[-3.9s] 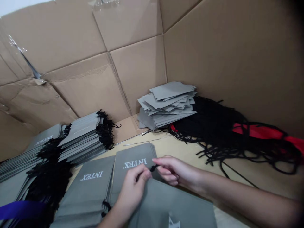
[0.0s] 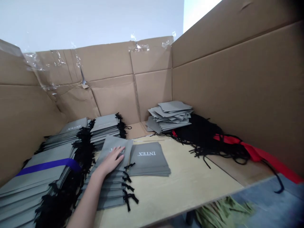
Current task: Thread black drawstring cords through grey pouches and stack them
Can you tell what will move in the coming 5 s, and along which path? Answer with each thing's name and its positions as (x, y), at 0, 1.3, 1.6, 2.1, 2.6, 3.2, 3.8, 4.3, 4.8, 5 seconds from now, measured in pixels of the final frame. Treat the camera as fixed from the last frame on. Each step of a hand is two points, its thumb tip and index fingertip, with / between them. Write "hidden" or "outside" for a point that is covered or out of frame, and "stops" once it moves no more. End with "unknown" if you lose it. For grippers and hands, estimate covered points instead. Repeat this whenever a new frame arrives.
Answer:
grey INTEX pouch with knotted drawstring: (114, 151) (111, 159) stops
black drawstring cord: hidden (203, 160) (199, 148) (168, 152) (148, 166) (151, 165) (149, 164) (147, 164) (171, 155) (162, 154)
long metal threading needle: (150, 141) (150, 141) (150, 141) (150, 141) (150, 141) (149, 135) (152, 146) (150, 147) (149, 146) (147, 147)

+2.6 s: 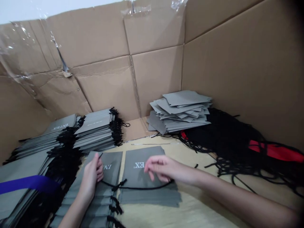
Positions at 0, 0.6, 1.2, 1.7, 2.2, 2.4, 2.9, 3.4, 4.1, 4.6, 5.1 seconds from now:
black drawstring cord: (145, 188) (149, 188) (145, 188) (143, 186) (180, 180) (165, 178) (163, 179) (156, 162) (161, 163) stops
long metal threading needle: (150, 144) (148, 137) (151, 158) (149, 159) (147, 158) (142, 163) (146, 168) (207, 123) (186, 149) (188, 152) (189, 153)
left hand: (100, 153)/(97, 168) (112, 157)/(114, 162) (116, 162)/(120, 163) (116, 161)/(117, 163) (110, 158)/(108, 164) (108, 158)/(106, 163) (117, 163)/(114, 172) (114, 169)/(115, 169) (171, 202)/(165, 186) (160, 188)/(171, 183) (163, 192)/(170, 192)
right hand: (149, 166)/(145, 173) (137, 143)/(136, 145) (123, 159)/(120, 162) (121, 162)/(121, 165) (118, 172)/(120, 178) (111, 183)/(109, 177) (115, 188)/(109, 185) (169, 131)/(162, 131) (169, 170)/(164, 170) (168, 171)/(159, 170) (168, 171)/(158, 169)

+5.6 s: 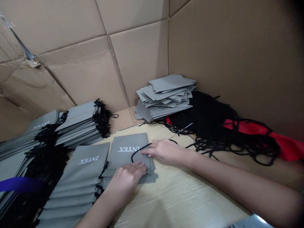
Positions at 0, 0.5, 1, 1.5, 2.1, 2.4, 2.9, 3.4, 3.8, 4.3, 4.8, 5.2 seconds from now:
black drawstring cord: (146, 146) (144, 140) (147, 142) (147, 142) (147, 143) (147, 142) (146, 142) (153, 144) (148, 160) (148, 162) stops
long metal threading needle: (172, 137) (177, 142) (176, 150) (177, 151) (177, 150) (177, 151) (179, 153) (181, 154) (177, 146) (178, 145) (179, 151) (179, 154)
left hand: (139, 173)/(148, 169) (134, 163)/(138, 161) (133, 165)/(135, 166) (134, 164)/(137, 165) (134, 164)/(137, 165) (134, 165)/(138, 165) (135, 162)/(139, 164) (136, 166)/(142, 162) (128, 160)/(133, 156) (129, 159)/(133, 160) (131, 162)/(133, 165) (133, 162)/(134, 166)
right hand: (149, 155)/(141, 153) (149, 154)/(139, 147) (146, 165)/(136, 152) (146, 166)/(137, 154) (146, 165)/(137, 155) (146, 165)/(137, 155) (146, 163)/(138, 152) (148, 163)/(138, 150) (151, 156)/(143, 153) (154, 153)/(146, 155) (152, 158)/(144, 157) (153, 161)/(144, 159)

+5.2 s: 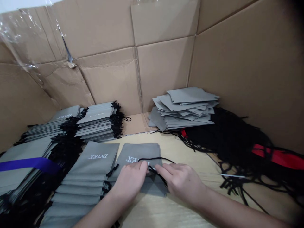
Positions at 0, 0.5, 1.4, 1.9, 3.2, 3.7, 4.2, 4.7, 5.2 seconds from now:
grey INTEX pouch: (139, 160) (137, 167) (139, 166) (137, 162) (136, 158) (135, 160) (136, 161) (135, 162) (140, 159)
black drawstring cord: (160, 174) (160, 173) (160, 174) (161, 176) (161, 173) (159, 173) (159, 175) (160, 170) (160, 144)
long metal threading needle: (197, 172) (195, 167) (193, 162) (194, 159) (202, 172) (198, 174) (196, 170) (181, 160) (174, 142)
left hand: (144, 169)/(145, 174) (143, 159)/(142, 171) (144, 168)/(149, 170) (147, 171)/(149, 168) (144, 171)/(149, 167) (144, 167)/(147, 165) (146, 168)/(152, 168) (150, 170)/(154, 169) (149, 148)/(154, 148)
right hand: (166, 172)/(156, 168) (168, 165)/(157, 163) (167, 165)/(158, 166) (167, 166)/(156, 163) (168, 172)/(156, 165) (165, 173)/(154, 166) (160, 171)/(158, 167) (167, 163)/(169, 170) (193, 138)/(186, 136)

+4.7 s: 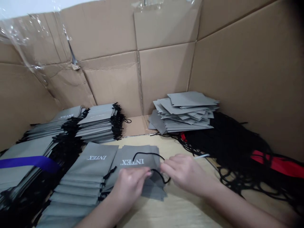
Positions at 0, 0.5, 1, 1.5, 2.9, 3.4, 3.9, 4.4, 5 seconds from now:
grey INTEX pouch: (133, 163) (138, 160) (135, 149) (132, 152) (134, 160) (134, 160) (137, 160) (135, 160) (137, 165)
black drawstring cord: (158, 172) (158, 147) (157, 162) (154, 163) (156, 169) (155, 169) (158, 169) (158, 171) (160, 175)
long metal threading needle: (178, 163) (171, 145) (160, 151) (153, 155) hidden hidden (139, 161) (136, 157) (136, 159)
left hand: (147, 172)/(152, 171) (147, 150)/(152, 150) (125, 149)/(128, 139) (114, 152)/(116, 152) (119, 159)/(119, 160) (120, 161)/(119, 162) (120, 162)/(122, 160) (109, 154)/(109, 158) (110, 158)/(113, 163)
right hand: (164, 166)/(167, 172) (191, 141)/(183, 140) (170, 151)/(163, 156) (167, 153)/(157, 155) unknown

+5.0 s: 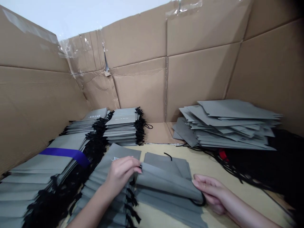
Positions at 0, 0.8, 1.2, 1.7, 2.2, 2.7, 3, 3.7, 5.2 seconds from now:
black drawstring cord: (202, 202) (205, 198) (206, 198) (206, 197) (207, 201) (207, 196) (207, 196) (211, 202) hidden
left hand: (139, 167)/(142, 173) (140, 168)/(142, 173) (137, 159)/(137, 169) (141, 164)/(141, 171) (140, 166)/(141, 165) (139, 163)/(142, 170) (140, 159)/(142, 161) (139, 162)/(137, 166) unknown
right hand: (190, 178)/(204, 189) (194, 176)/(206, 187) (193, 175)/(205, 187) (194, 175)/(206, 185) (193, 177)/(204, 187) (194, 172)/(206, 183) (197, 169)/(207, 182) (196, 175)/(208, 187) unknown

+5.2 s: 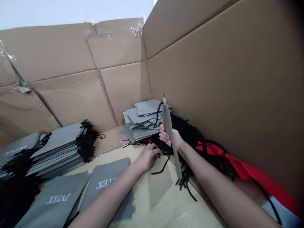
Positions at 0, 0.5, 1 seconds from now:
black drawstring cord: hidden (164, 168) (105, 181)

